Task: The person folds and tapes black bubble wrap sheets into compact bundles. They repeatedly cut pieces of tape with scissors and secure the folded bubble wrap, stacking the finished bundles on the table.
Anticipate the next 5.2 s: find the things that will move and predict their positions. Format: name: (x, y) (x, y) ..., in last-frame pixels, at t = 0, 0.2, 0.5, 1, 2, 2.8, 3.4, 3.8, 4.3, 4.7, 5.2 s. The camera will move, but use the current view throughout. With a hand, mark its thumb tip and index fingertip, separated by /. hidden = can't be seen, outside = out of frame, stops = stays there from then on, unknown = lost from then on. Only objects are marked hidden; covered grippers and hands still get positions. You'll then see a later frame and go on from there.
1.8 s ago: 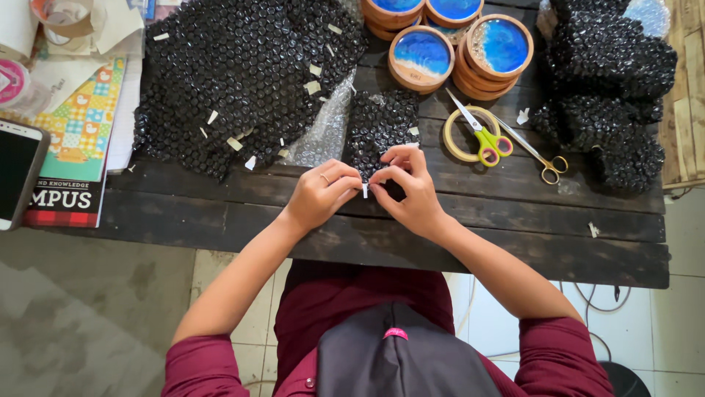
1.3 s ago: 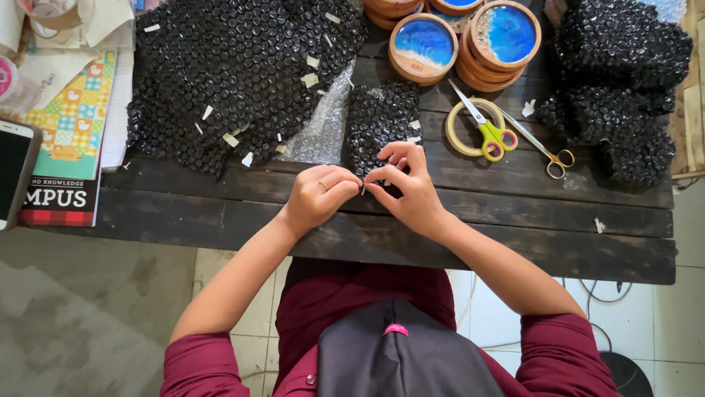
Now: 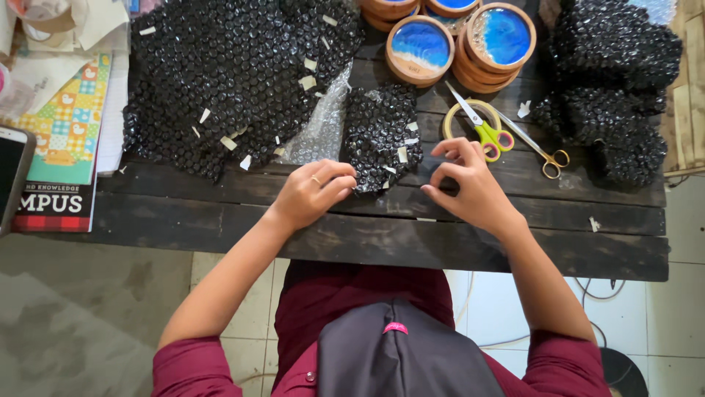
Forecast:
small black bubble wrap bundle: (380, 137) (381, 137) (381, 138) (382, 136) (383, 128) (382, 126) (382, 121) (379, 120) (380, 124) (379, 133) (383, 133)
left hand: (355, 184)/(356, 183) (353, 180)/(358, 177) (359, 180)/(363, 178) (362, 179)/(363, 180) (367, 166)/(369, 163) (372, 158)/(370, 111) (373, 165)/(377, 160) (365, 172)/(373, 154) (369, 189)/(368, 161) (355, 158)/(349, 138) (367, 153)/(350, 109)
right hand: (428, 188)/(436, 183) (417, 179)/(417, 177) (393, 185)/(390, 175) (387, 184)/(389, 176) (380, 190)/(389, 179) (395, 175)/(395, 155) (383, 176)/(385, 160) (384, 172)/(384, 156) (382, 187)/(382, 160) (404, 171)/(394, 154) (409, 148)/(424, 138)

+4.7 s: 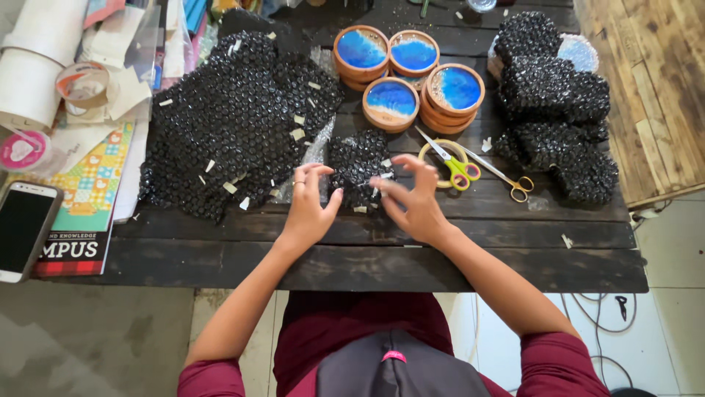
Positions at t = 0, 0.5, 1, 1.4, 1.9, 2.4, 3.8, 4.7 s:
small black bubble wrap bundle: (358, 169) (362, 170) (380, 172) (391, 187) (390, 187) (400, 192) (400, 184) (383, 183)
left hand: (339, 191)/(332, 175) (350, 187)/(333, 151) (367, 184)/(343, 143) (374, 180)/(372, 173) (384, 177)/(372, 175) (386, 175)/(385, 167) (391, 188)/(389, 185) (367, 168)/(357, 154)
right hand: (381, 199)/(371, 184) (386, 180)/(399, 172) (405, 178)/(418, 154) (417, 187)/(414, 173) (416, 167)/(436, 144) (399, 173)/(403, 171) (394, 183)/(400, 181) (449, 168)/(449, 171)

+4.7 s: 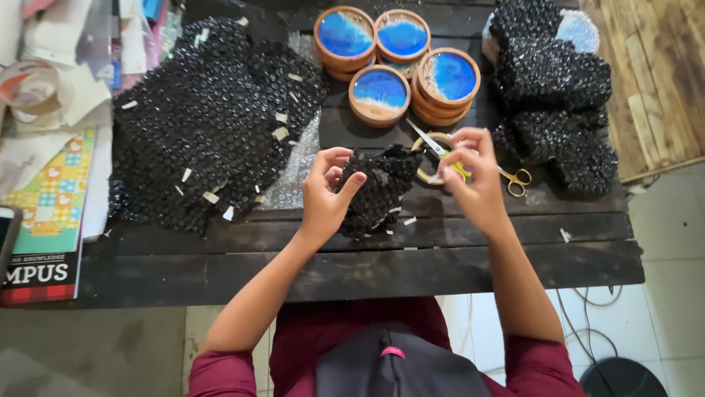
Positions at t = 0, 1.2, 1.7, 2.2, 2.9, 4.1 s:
small black bubble wrap bundle: (377, 190) (367, 186) (353, 177) stops
green-handled scissors: (444, 156) (444, 156) (449, 154) (471, 140) (448, 165) (460, 155)
thin yellowish tape roll: (434, 158) (434, 158) (434, 158) (430, 157) (421, 157) (419, 166)
left hand: (359, 171)/(346, 154) (354, 160)/(343, 151) (341, 135)/(329, 111) (411, 149)/(409, 138) (417, 140)/(421, 128) (428, 136)/(425, 131)
right hand: (447, 166)/(447, 169) (365, 179)/(365, 164) (452, 174)/(458, 155) (459, 152)/(472, 129) (409, 179)/(429, 158) (426, 177)/(443, 143)

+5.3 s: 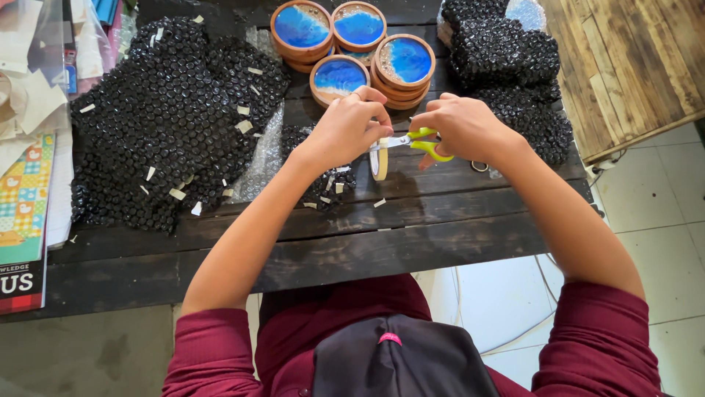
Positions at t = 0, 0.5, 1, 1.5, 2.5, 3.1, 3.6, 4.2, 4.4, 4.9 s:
small black bubble wrap bundle: (317, 171) (317, 171) (317, 171) (317, 171) (317, 171) (317, 171) (317, 165) (316, 141) (317, 144) (319, 157)
green-handled scissors: (412, 139) (409, 151) (419, 156) (397, 143) (380, 125) (396, 148) stops
small cut piece of tape: hidden hidden hidden (312, 119) (310, 138) (319, 144) hidden hidden hidden hidden
left hand: (388, 133)/(383, 133) (389, 120)/(383, 118) (381, 107)/(379, 105) (309, 111)/(309, 109) (304, 133)/(304, 130) (312, 139)/(307, 132) (309, 161)/(276, 138) (308, 141)/(295, 128) (310, 148)/(295, 136) (324, 163)/(308, 148)
right hand: (429, 165)/(425, 137) (424, 188)/(414, 131) (385, 183)/(405, 152) (385, 166)/(400, 133) (383, 157)/(388, 146) (324, 146)/(325, 144) (344, 142)/(346, 142) (338, 158)/(336, 160) (325, 167)/(323, 164) (342, 169)/(337, 168)

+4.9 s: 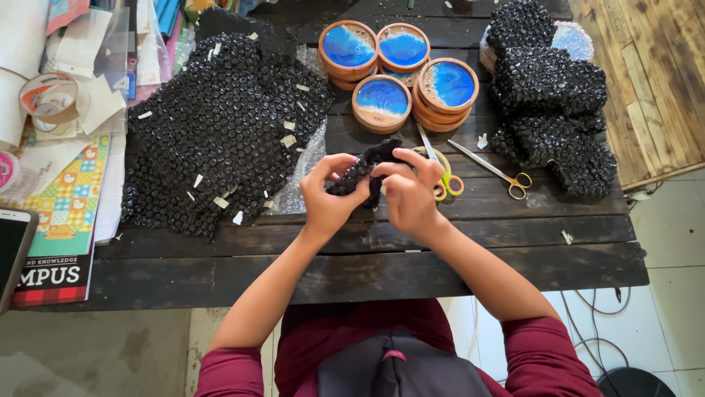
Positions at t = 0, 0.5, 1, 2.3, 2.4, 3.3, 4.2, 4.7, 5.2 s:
small cut piece of tape: hidden (379, 161) (393, 164) hidden hidden (398, 170) (374, 190) (375, 169) hidden
left hand: (368, 178)/(354, 163) (365, 175)/(361, 166) (356, 165)/(362, 158) (361, 175)/(346, 143) (363, 177)/(350, 147) (355, 173)/(363, 163) (359, 165)/(353, 157) (357, 168)/(355, 149) (361, 172)/(362, 159)
right hand: (390, 187)/(383, 185) (384, 157)/(378, 156) (397, 160)/(391, 163) (380, 175)/(378, 176) (381, 176)/(379, 177) (402, 166)/(397, 167) (379, 185)/(375, 189) (382, 167)/(382, 171) (373, 168)/(375, 169)

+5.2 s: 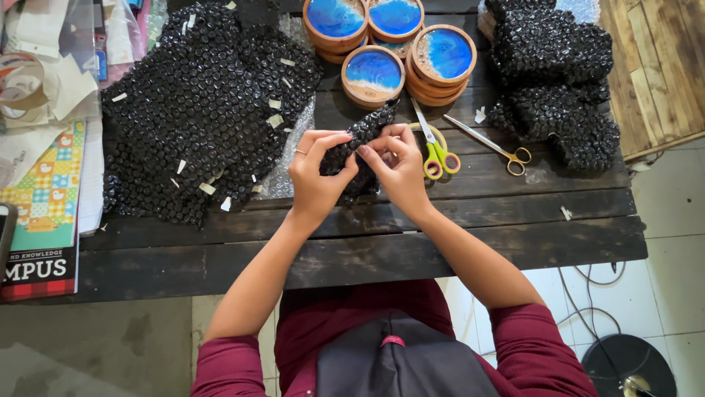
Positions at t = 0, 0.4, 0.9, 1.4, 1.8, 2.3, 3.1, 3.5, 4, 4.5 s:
small black bubble wrap bundle: (358, 151) (358, 150) (358, 151) (359, 150) (362, 150) (366, 157) (367, 140) (362, 129) (350, 135) (351, 136)
small cut piece of tape: hidden hidden hidden hidden hidden (350, 151) (356, 123) (356, 119) (344, 119) hidden
left hand: (350, 152)/(349, 138) (350, 153)/(351, 141) (349, 157)/(352, 148) (349, 154)/(349, 146) (352, 156)/(350, 148) (359, 151)/(346, 121) (358, 162)/(342, 111) (353, 157)/(334, 112) (344, 152)/(323, 104) (362, 156)/(373, 129)
right hand: (363, 147)/(365, 148) (362, 149)/(366, 150) (357, 148)/(363, 151) (359, 147)/(377, 146) (359, 148)/(402, 131) (365, 153)/(375, 138) (369, 145)/(385, 124) (356, 152)/(379, 140) (368, 142)/(377, 130) (430, 169)/(449, 156)

